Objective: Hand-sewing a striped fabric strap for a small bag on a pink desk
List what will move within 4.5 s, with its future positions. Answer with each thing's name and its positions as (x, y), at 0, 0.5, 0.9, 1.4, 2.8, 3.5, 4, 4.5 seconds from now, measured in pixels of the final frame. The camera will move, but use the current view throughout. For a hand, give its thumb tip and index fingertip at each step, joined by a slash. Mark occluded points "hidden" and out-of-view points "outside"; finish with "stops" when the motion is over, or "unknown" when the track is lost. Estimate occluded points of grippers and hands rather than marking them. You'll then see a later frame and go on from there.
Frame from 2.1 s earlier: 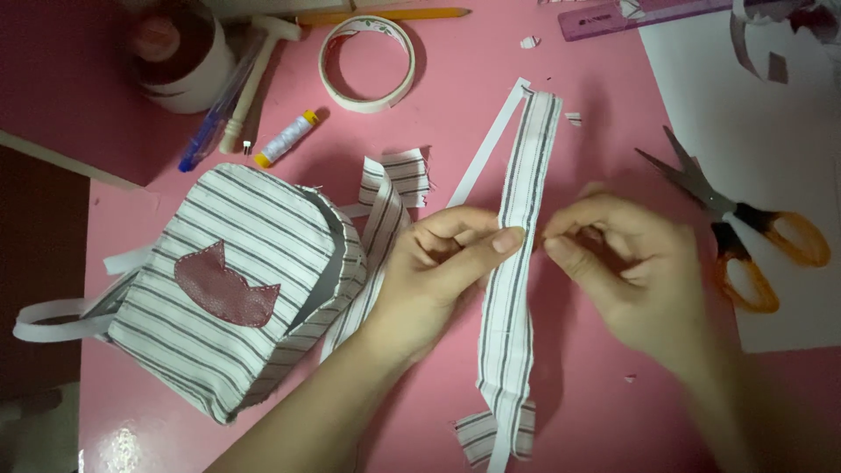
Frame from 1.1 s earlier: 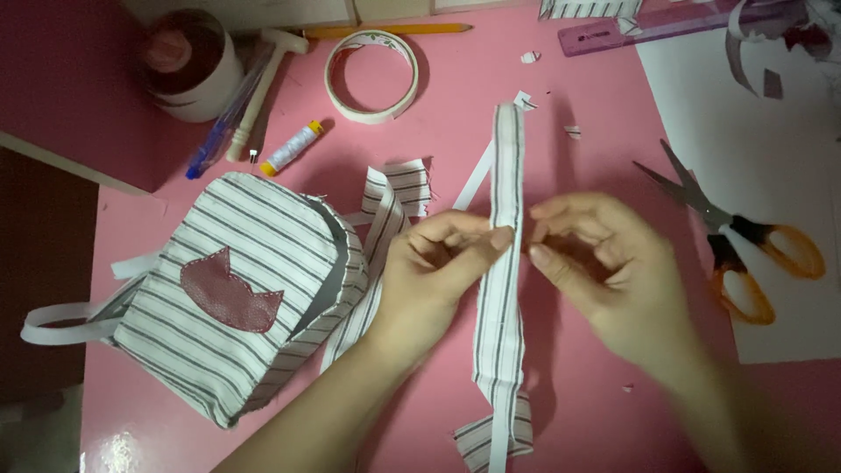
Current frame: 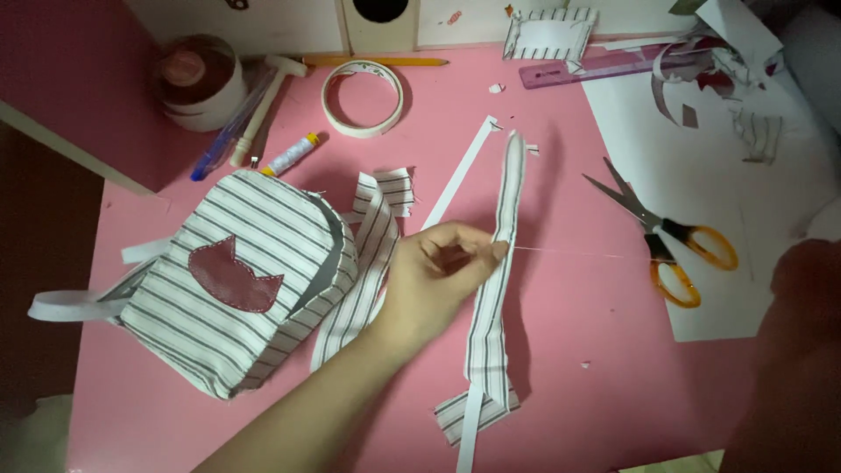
striped fabric strap: (494, 279) (479, 255) (483, 248) (483, 246) (488, 257) (502, 265) (506, 271) (508, 269)
sewing needle with white thread: (504, 234) (511, 237) (502, 243) (501, 245) (530, 209) (525, 248) (533, 255) hidden
left hand: (501, 250)/(499, 241) (483, 227)/(483, 226) (483, 228)/(484, 224) (484, 230)/(485, 223) (493, 237)/(494, 229) (511, 244)/(509, 232) (514, 256)/(515, 247) (511, 256)/(511, 247)
right hand: (741, 242)/(757, 249) (518, 251)/(524, 258) (513, 256)/(513, 266) (511, 255)/(515, 266) (537, 220)/(532, 214) (523, 244)/(509, 241) (532, 247)/(520, 254) (559, 206)/(552, 212)

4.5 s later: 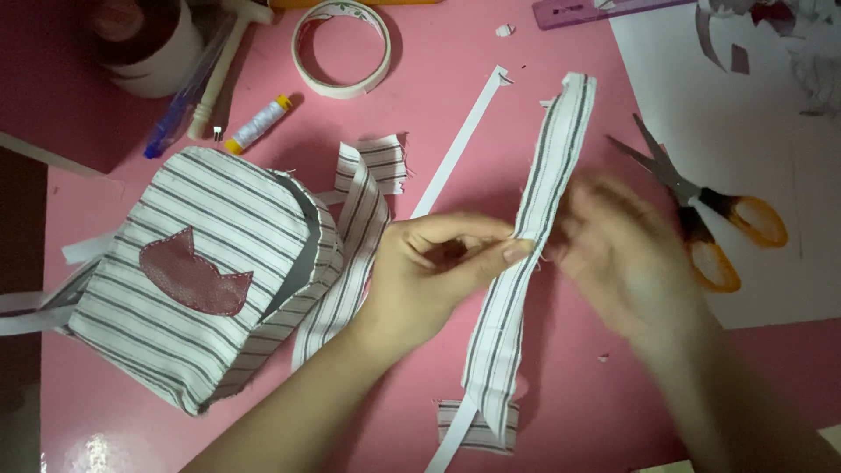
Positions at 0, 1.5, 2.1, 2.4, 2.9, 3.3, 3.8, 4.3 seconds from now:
striped fabric strap: (516, 269) (489, 247) (488, 244) (492, 248) (502, 250) (503, 249) (506, 248) (510, 252)
sewing needle with white thread: hidden (564, 235) (571, 230) (576, 227) (582, 220) stops
left hand: (521, 253)/(521, 241) (492, 219)/(492, 216) (490, 216)/(492, 207) (498, 225)/(501, 213) (504, 228)/(508, 214) (507, 231)/(513, 232) (508, 233)/(511, 226) (507, 234)/(506, 224)
right hand: (581, 185)/(572, 191) (501, 265)/(569, 248) (508, 258)/(577, 239) (512, 247)/(583, 233) (519, 248)/(592, 226) (522, 246)/(595, 222) (527, 239)/(597, 221) (527, 237)/(596, 222)

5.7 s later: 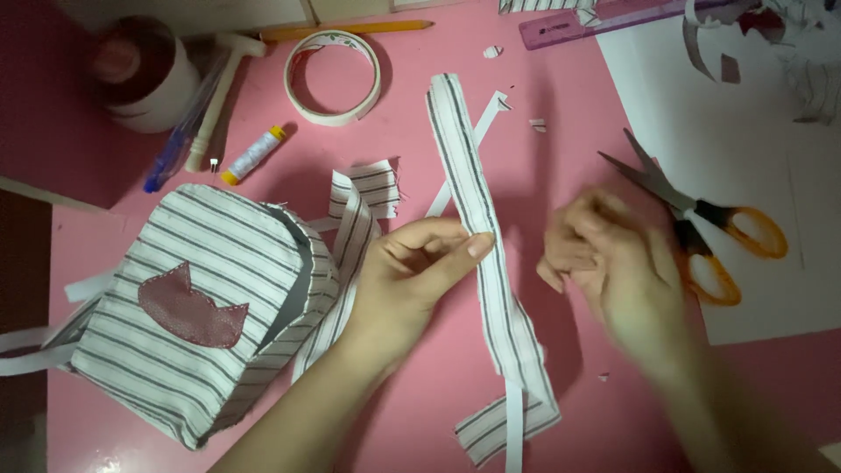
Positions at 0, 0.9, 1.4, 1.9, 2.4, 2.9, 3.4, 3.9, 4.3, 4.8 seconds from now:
striped fabric strap: (490, 267) (496, 275) (494, 275) (487, 278) (483, 273) (490, 280) (488, 279) (494, 294) (500, 310) (492, 301)
sewing needle with white thread: (565, 218) (519, 254) (516, 254) (509, 258) (505, 252) (511, 260) (508, 251) (486, 268) (611, 265) (755, 277)
left hand: (484, 246)/(481, 244) (490, 265)/(497, 256) (489, 267)/(496, 255) (487, 267)/(484, 256) (484, 259)/(478, 254) (492, 266)/(484, 260) (490, 259)/(484, 257) (494, 268)/(493, 268) (504, 278)/(502, 280) (494, 269)/(491, 266)
right hand: (577, 221)/(591, 246) (524, 254)/(534, 245) (522, 257)/(526, 247) (519, 264)/(522, 260) (516, 259)/(519, 257) (512, 264)/(517, 265) (517, 257)/(520, 224) (499, 268)/(502, 252) (630, 251)/(616, 261) (813, 284)/(829, 301)

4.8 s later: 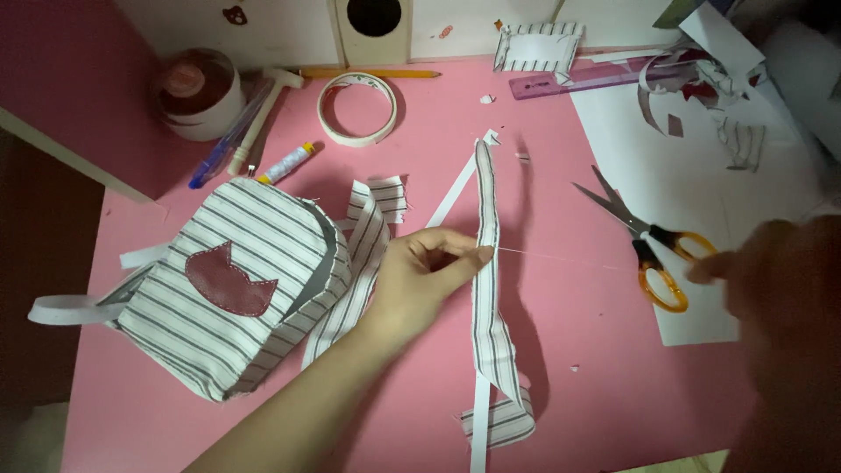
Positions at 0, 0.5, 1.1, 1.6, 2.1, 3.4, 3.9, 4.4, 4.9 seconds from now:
striped fabric strap: (486, 281) (483, 276) (478, 261) (479, 257) (483, 258) (476, 265) (476, 272) (481, 276) (476, 268)
sewing needle with white thread: (691, 273) (677, 270) (494, 245) (495, 247) (502, 262) hidden hidden hidden (615, 223)
left hand: (488, 255)/(486, 253) (485, 250)/(485, 251) (480, 244)/(477, 241) (481, 243)/(481, 235) (482, 248)/(490, 234) (481, 244)/(482, 234) (478, 247)/(479, 235) (485, 249)/(486, 236) (481, 241)/(477, 227)
right hand: (732, 277)/(744, 290) (683, 253)/(704, 191) (512, 262)/(502, 255) (510, 265)/(505, 266) (510, 265)/(505, 256) unknown

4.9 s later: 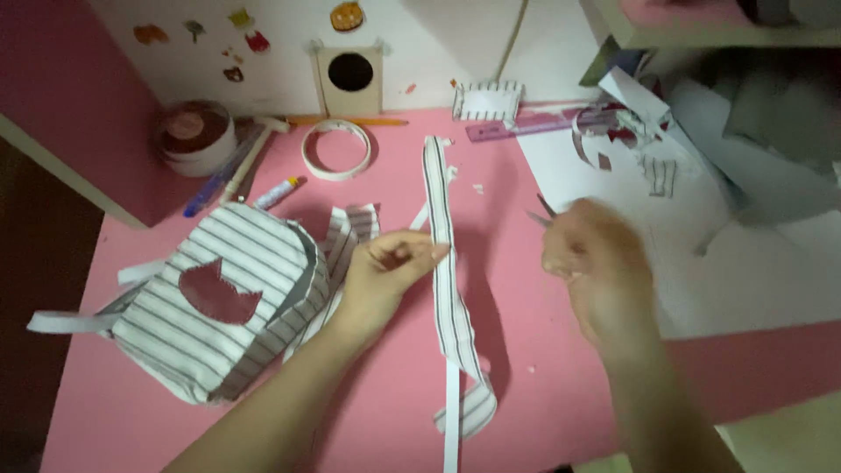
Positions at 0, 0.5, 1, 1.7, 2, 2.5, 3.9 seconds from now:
sewing needle with white thread: (548, 226) (469, 251) (476, 269) (544, 183) (566, 159) (474, 254) hidden
left hand: (448, 252)/(444, 241) (459, 257)/(454, 247) (465, 269)/(461, 257) (452, 257)/(447, 256) (449, 255)/(442, 255) (446, 249)/(444, 250) (451, 256)/(452, 247)
right hand: (570, 225)/(584, 258) (468, 249)/(468, 256) (477, 270)/(477, 270) (562, 183)/(576, 188) (562, 159)/(569, 169) (458, 269)/(463, 267) (464, 265)/(461, 268)

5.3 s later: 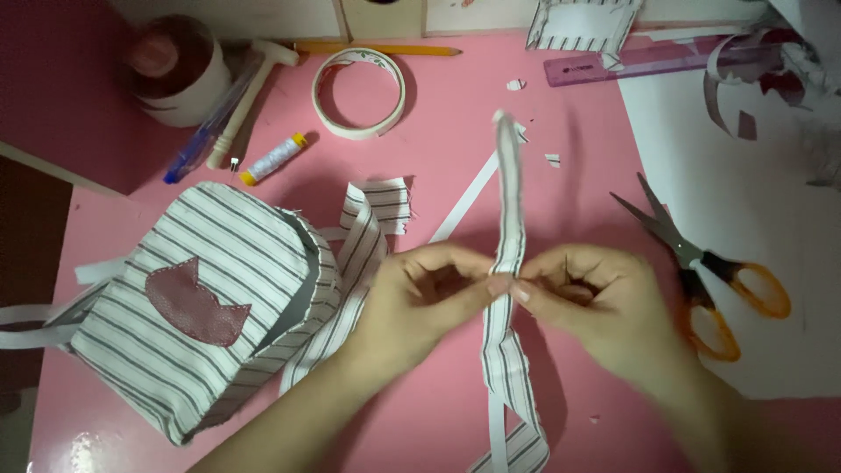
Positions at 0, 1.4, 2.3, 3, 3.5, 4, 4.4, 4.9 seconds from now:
striped fabric strap: (501, 294) (501, 283) (492, 277) (497, 286) (500, 289) (494, 276) (492, 282) (482, 280)
sewing needle with white thread: hidden hidden (531, 268) (521, 280) (521, 284) (515, 272) (517, 271) (505, 261)
left hand: (502, 286)/(502, 280) (498, 271)/(497, 272) (490, 280)/(495, 273) (495, 288)/(490, 285) (500, 289)/(494, 286) (495, 276)/(488, 276) (492, 278)/(485, 275) (483, 265)/(475, 264)
right hand: (515, 288)/(513, 291) (516, 288)/(518, 285) (546, 264)/(546, 264) (533, 274)/(533, 274) (529, 281)/(529, 286) (523, 271)/(520, 275) (523, 273)/(523, 273) (517, 274)/(518, 251)

